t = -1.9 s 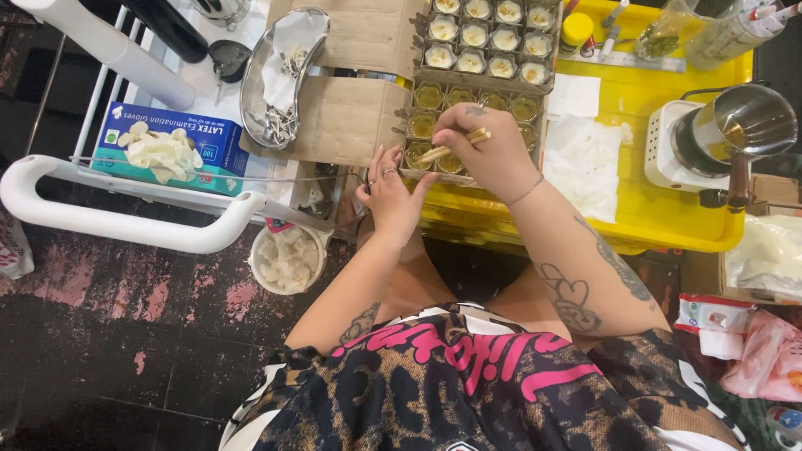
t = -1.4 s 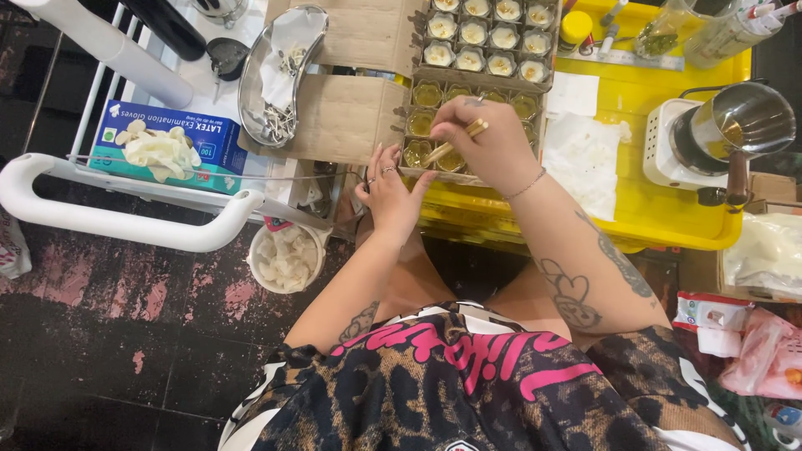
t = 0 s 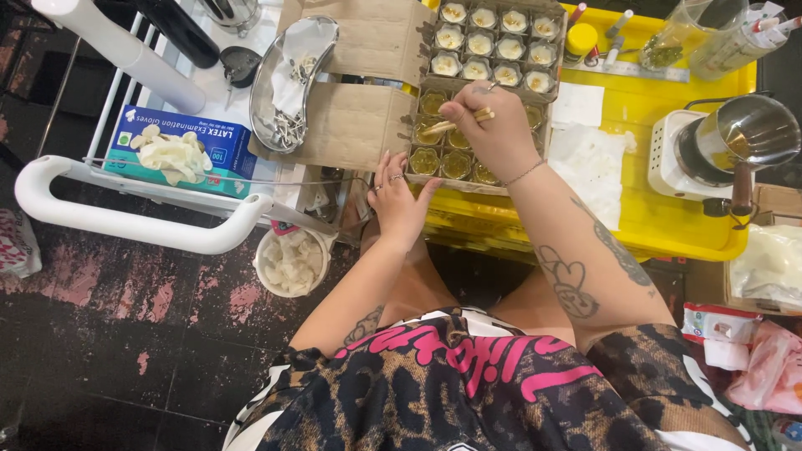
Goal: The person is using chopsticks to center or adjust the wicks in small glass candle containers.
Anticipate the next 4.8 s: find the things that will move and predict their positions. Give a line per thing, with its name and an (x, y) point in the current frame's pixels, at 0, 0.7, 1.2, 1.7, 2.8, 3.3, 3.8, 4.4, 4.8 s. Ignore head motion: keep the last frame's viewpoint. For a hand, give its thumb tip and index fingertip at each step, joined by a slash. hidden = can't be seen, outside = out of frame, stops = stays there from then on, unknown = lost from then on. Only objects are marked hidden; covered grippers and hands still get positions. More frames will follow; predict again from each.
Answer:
right hand: (443, 106)/(457, 112) (449, 95)/(459, 103) (444, 96)/(455, 101) (442, 101)/(454, 101) (439, 101)/(452, 98) (437, 103)/(446, 99) (435, 106)/(444, 103) stops

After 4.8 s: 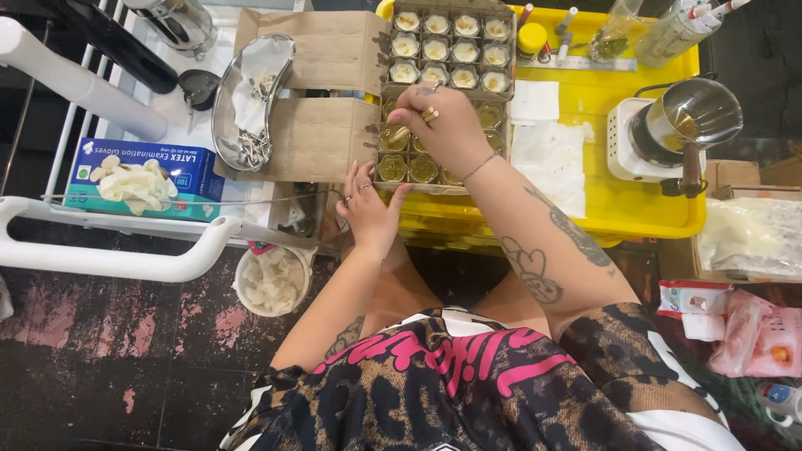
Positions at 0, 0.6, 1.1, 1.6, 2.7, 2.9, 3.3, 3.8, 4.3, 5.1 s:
pair of wooden chopsticks: (412, 127) (408, 128) (411, 128) (415, 129) (444, 96) (433, 82) (413, 94) (414, 93) (419, 95) (419, 98)
right hand: (391, 117)/(399, 114) (387, 121)/(392, 119) (390, 118)/(397, 114) (396, 119)/(403, 115) (445, 57)/(441, 82) (425, 45)/(428, 65) (396, 73)/(402, 75) (397, 76)/(404, 77) (399, 74)/(408, 74) (400, 79)/(412, 78)

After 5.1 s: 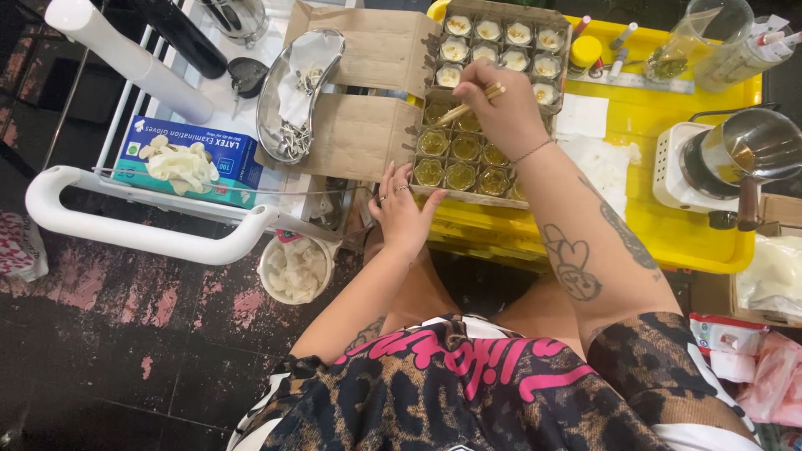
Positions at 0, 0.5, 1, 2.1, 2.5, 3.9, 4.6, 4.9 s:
pair of wooden chopsticks: (469, 106) (474, 107) (486, 102) (502, 112) (503, 111) (502, 111) (558, 110) (547, 116)
right hand: (453, 86)/(464, 86) (462, 83)/(470, 86) (478, 75)/(482, 82) (491, 92)/(497, 95) (490, 92)/(498, 96) (490, 84)/(496, 89) (566, 73)/(563, 89) (546, 86)/(547, 93)

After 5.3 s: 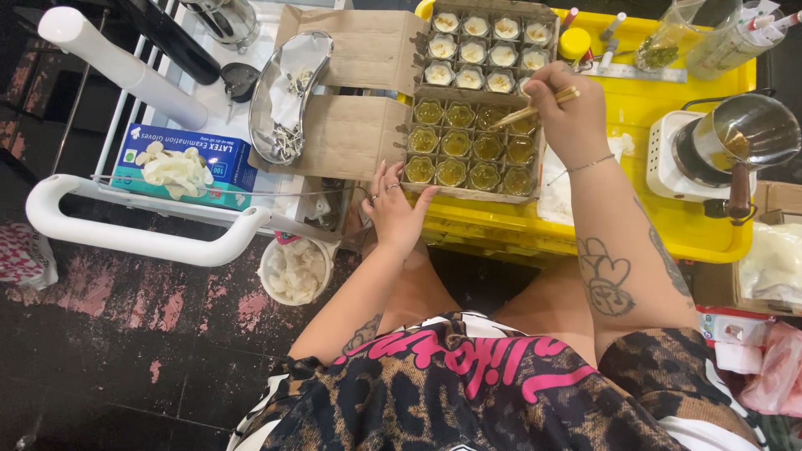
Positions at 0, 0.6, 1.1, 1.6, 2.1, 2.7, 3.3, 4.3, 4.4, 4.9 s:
pair of wooden chopsticks: (534, 109) (531, 106) (532, 106) (555, 112) (532, 145) (536, 141) (533, 146) (554, 153) (551, 166) (531, 175)
right hand: (526, 81)/(531, 87) (523, 83)/(528, 89) (528, 80)/(531, 91) (563, 80)/(559, 93) (535, 121)/(535, 131) (533, 117)/(534, 125) (532, 121)/(530, 128) (567, 125)/(563, 136) (561, 136)/(557, 147) (530, 153)/(530, 161)

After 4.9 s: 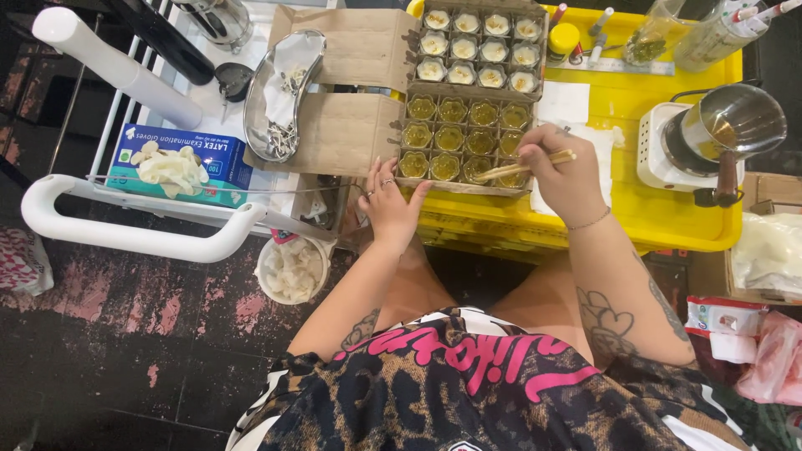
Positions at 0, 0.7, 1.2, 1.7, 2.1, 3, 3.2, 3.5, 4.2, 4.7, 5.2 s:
pair of wooden chopsticks: (525, 167) (527, 163) (545, 165) (576, 147) (573, 144) (561, 142) (573, 138) (567, 143) (580, 112) (569, 109) (563, 93)
right hand: (523, 145)/(523, 152) (524, 142)/(523, 145) (562, 137)/(555, 147) (604, 113)/(588, 140) (581, 113)/(575, 137) (567, 113)/(565, 136) (579, 107)/(574, 130) (572, 114)/(568, 133) (606, 75)/(590, 103) (574, 74)/(570, 96) (565, 59)/(563, 70)

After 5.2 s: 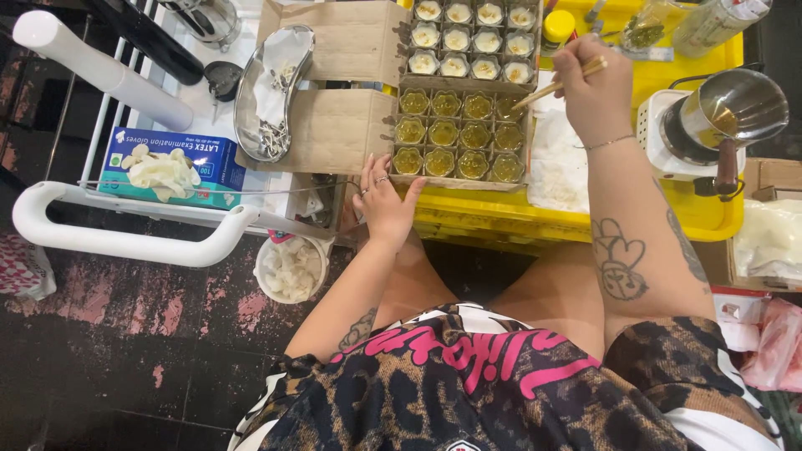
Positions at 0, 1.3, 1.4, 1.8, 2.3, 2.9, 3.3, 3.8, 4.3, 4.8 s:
pair of wooden chopsticks: (558, 85) (552, 82) (551, 86) (546, 81) (547, 83) (552, 84) (583, 87) (574, 125) (573, 140) (575, 143)
right hand: (559, 51)/(558, 62) (549, 51)/(551, 59) (549, 51)/(549, 61) (540, 51)/(541, 59) (541, 51)/(542, 59) (544, 51)/(545, 60) (600, 49)/(590, 71) (592, 106)/(588, 121) (585, 125)/(582, 137) (588, 133)/(586, 146)

